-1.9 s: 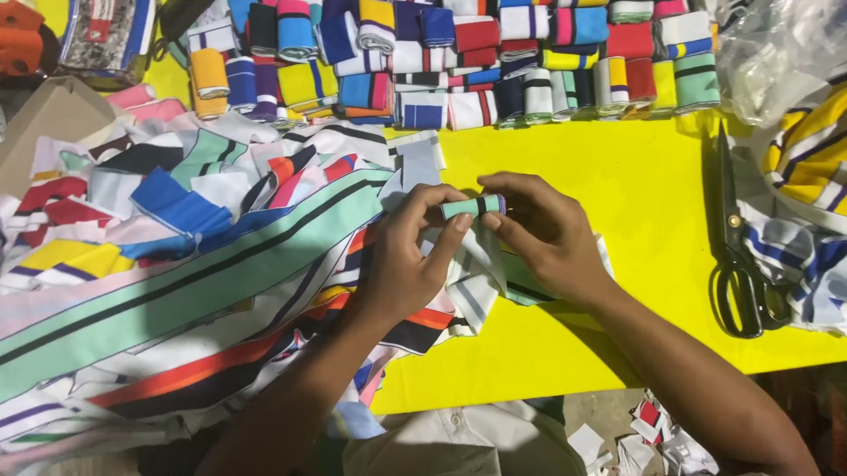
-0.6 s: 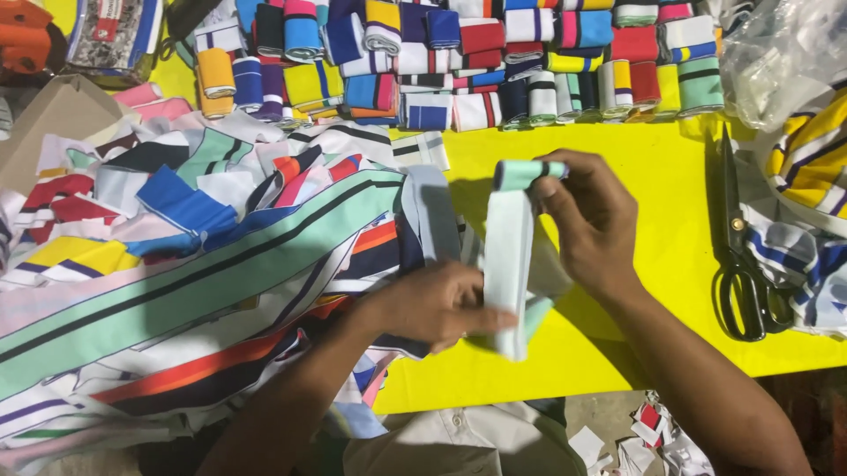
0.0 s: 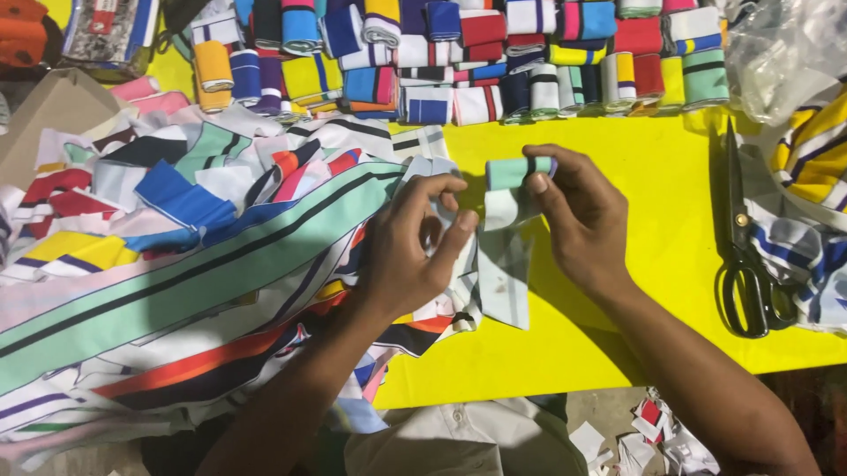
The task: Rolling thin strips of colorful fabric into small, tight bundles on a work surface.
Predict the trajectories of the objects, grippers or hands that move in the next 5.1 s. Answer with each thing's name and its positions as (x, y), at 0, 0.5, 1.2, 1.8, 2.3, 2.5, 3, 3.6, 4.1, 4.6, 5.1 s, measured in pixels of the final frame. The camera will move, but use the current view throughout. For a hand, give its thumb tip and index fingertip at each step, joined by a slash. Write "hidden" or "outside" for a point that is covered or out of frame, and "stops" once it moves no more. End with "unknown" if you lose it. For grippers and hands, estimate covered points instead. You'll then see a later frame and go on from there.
mint green fabric strip with black stripe and white backing: (516, 175) (469, 205) (474, 208) stops
right hand: (536, 180)/(529, 149) (494, 212)/(479, 167) (501, 224)/(485, 190) (502, 217)/(490, 192) (502, 212)/(487, 188) (497, 219)/(482, 192) (495, 219)/(481, 201) (490, 224)/(480, 193) (490, 221)/(476, 195) (491, 222)/(480, 186) (494, 223)/(483, 193)

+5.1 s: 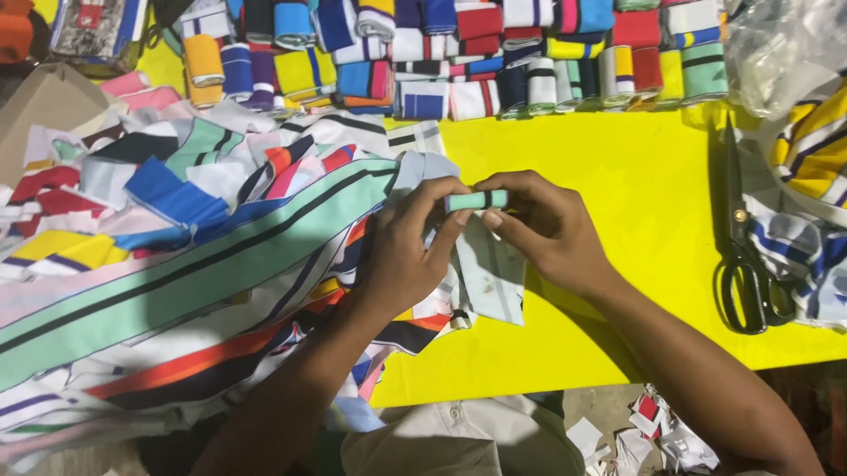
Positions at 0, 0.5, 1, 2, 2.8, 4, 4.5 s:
mint green fabric strip with black stripe and white backing: (475, 201) (469, 222) (475, 204) (467, 211) (471, 200) stops
left hand: (464, 215)/(467, 190) (490, 251)/(471, 170) (464, 219)/(461, 198) (462, 226)/(460, 200) (460, 213)/(462, 191) stops
right hand: (493, 218)/(481, 187) (480, 230)/(462, 202) (489, 218)/(477, 183) (490, 219)/(475, 192) (493, 215)/(479, 185) stops

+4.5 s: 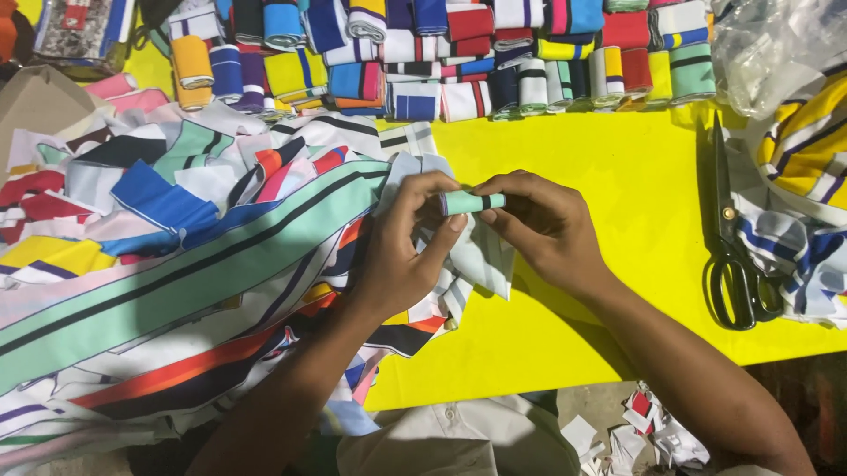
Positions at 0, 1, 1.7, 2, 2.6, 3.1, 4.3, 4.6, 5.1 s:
mint green fabric strip with black stripe and white backing: (471, 202) (468, 202) (453, 213) (460, 206) (463, 200) stops
left hand: (458, 217)/(455, 186) (463, 208)/(458, 192) (475, 227)/(451, 190) (461, 220)/(450, 201) (457, 214)/(457, 192) (459, 221)/(455, 192) (464, 218)/(462, 191) (457, 212)/(456, 189) (463, 216)/(460, 192)
right hand: (492, 218)/(477, 187) (487, 217)/(474, 189) (475, 227)/(453, 201) (482, 218)/(463, 190) (486, 219)/(474, 183) (492, 218)/(478, 193) (491, 220)/(480, 190) (482, 225)/(472, 190) (487, 213)/(477, 184)

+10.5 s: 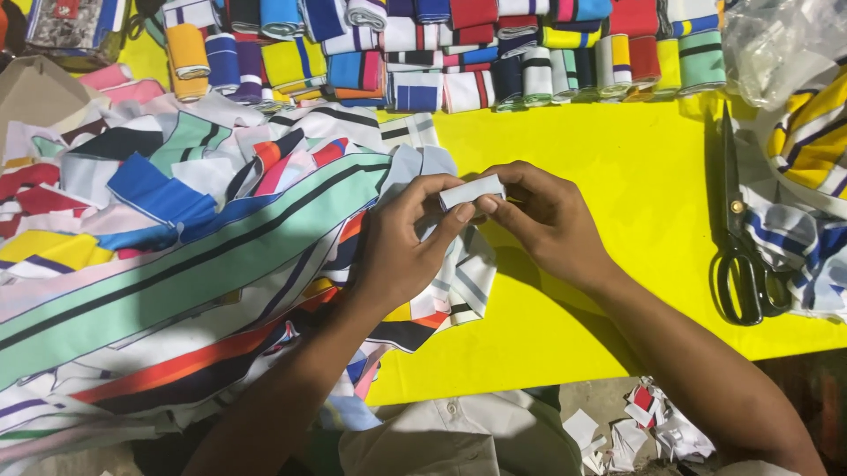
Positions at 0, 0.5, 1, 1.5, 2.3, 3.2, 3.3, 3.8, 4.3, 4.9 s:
mint green fabric strip with black stripe and white backing: (471, 193) (473, 193) (466, 199) (471, 198) (472, 199) (483, 196) (483, 194) (483, 190) (492, 167) (499, 74)
left hand: (465, 210)/(458, 190) (464, 208)/(467, 185) (477, 224)/(458, 180) (466, 219)/(459, 183) (469, 219)/(464, 195) (477, 221)/(466, 202) (478, 219)/(468, 203) (477, 215)/(465, 202) (467, 184)/(453, 158) (464, 117)/(453, 93)
right hand: (487, 208)/(474, 181) (491, 204)/(476, 181) (488, 206)/(470, 184) (489, 212)/(474, 180) (484, 213)/(483, 161) (483, 211)/(482, 183) (483, 212)/(480, 180) (486, 204)/(481, 170) (502, 184)/(503, 135) (511, 81)/(530, 57)

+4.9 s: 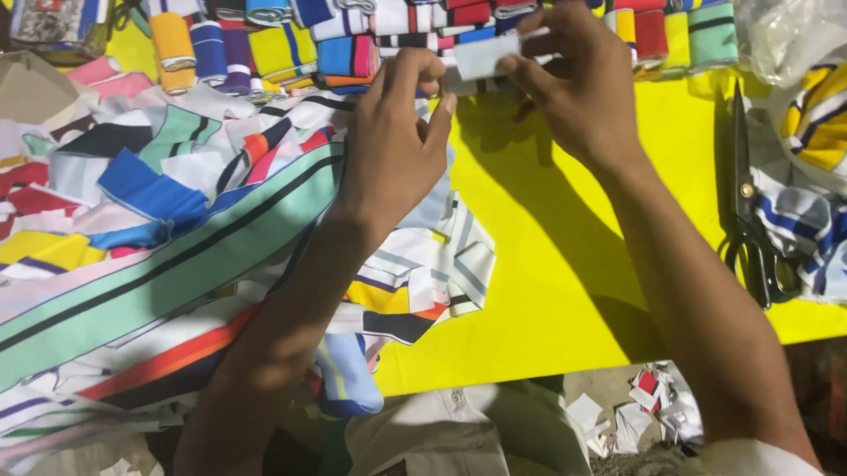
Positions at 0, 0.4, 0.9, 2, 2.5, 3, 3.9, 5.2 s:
mint green fabric strip with black stripe and white backing: (486, 57) (470, 60) (460, 62) stops
pale blue and navy fabric strip: (434, 202) hidden hidden hidden (507, 189) (534, 202) (540, 179) (488, 151)
left hand: (453, 104)/(440, 78) (446, 108)/(439, 88) (451, 122)/(446, 87) (430, 97)/(443, 85) (462, 194)/(468, 185) (465, 195)/(460, 195) (467, 202)/(465, 196) (391, 141)/(400, 123)
right hand: (502, 63)/(521, 36) (487, 53)/(512, 53) (482, 63)/(488, 56) (402, 223)/(393, 206) (516, 193)/(513, 193) (601, 192)/(603, 204) (613, 172)/(599, 186) (552, 167)/(562, 159)

